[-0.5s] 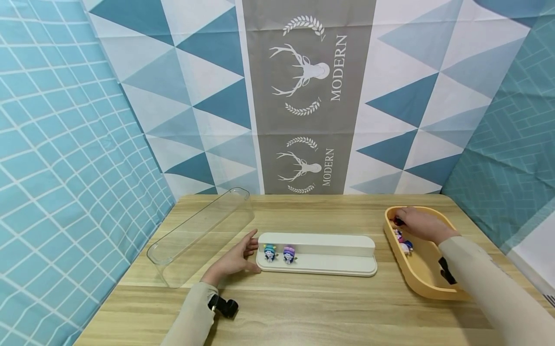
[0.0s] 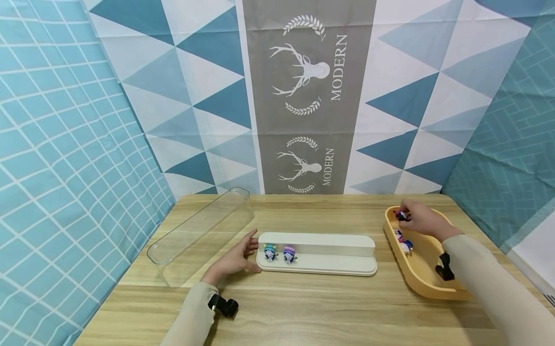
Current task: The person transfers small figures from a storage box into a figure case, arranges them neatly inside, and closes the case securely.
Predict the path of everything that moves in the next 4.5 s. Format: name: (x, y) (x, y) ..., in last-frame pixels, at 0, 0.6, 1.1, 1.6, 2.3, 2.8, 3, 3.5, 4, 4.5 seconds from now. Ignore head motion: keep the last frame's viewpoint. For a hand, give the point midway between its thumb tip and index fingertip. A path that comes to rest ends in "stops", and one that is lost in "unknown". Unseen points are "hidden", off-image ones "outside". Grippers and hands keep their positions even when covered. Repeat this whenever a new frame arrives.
small black and red figure: (402, 215) (400, 206) (397, 202) (394, 200) (381, 203) (370, 206) (366, 208) (355, 215) (343, 224) (335, 232)
right hand: (398, 221) (397, 210) (389, 205) (387, 205) (374, 209) (363, 213) (359, 216) (349, 221) (337, 230) (328, 238)

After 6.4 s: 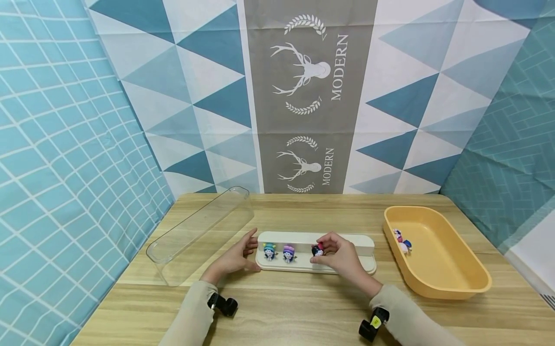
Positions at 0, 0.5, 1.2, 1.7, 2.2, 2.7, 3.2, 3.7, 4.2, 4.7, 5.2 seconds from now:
right hand: (309, 254) (306, 260) (305, 263) (305, 261) (304, 259) (311, 259) (320, 256) (330, 255) (349, 244) (371, 228) (391, 230)

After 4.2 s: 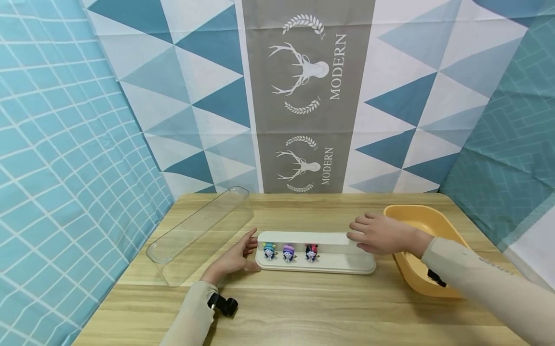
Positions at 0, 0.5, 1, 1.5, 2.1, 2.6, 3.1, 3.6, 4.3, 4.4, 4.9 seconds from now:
small white and blue figure: (405, 245) (405, 245) (405, 245) (405, 245) (405, 244) (404, 241) (404, 239) (404, 237) (401, 224) (401, 224) (398, 221)
right hand: (349, 243) (370, 227) (391, 229) (397, 245) (401, 248) (399, 247) (399, 244) (403, 242) (404, 225) (403, 224) (400, 218)

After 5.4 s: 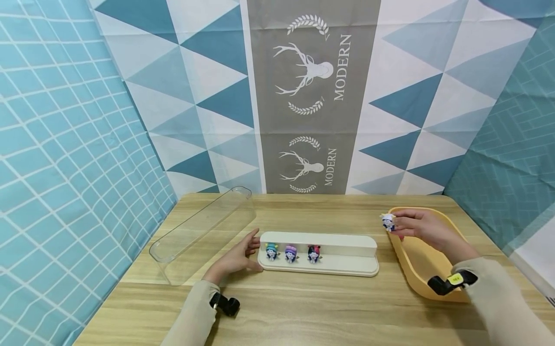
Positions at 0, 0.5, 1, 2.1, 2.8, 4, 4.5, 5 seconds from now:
small white and blue figure: (388, 222) (368, 227) (354, 234) (338, 248) (333, 256) stops
right hand: (389, 220) (367, 226) (353, 232) (337, 248) (333, 257) stops

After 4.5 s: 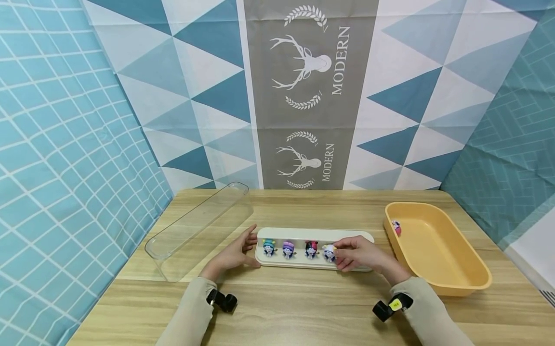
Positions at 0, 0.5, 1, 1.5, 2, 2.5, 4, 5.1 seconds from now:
right hand: (329, 253) (330, 254) (330, 254) (336, 248) (348, 238) (370, 234) (402, 227) (393, 233)

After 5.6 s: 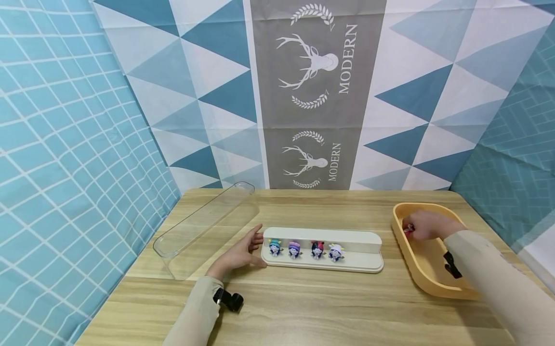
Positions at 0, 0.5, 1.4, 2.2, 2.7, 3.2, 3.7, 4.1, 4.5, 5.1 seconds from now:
small pink figure: (408, 229) (410, 230) (414, 218) (411, 209) (401, 208) (388, 213) (376, 225) (369, 236) (362, 247) (360, 253)
right hand: (406, 236) (407, 238) (411, 224) (410, 209) (399, 202) (385, 209) (370, 221) (362, 233) (355, 242) (352, 249)

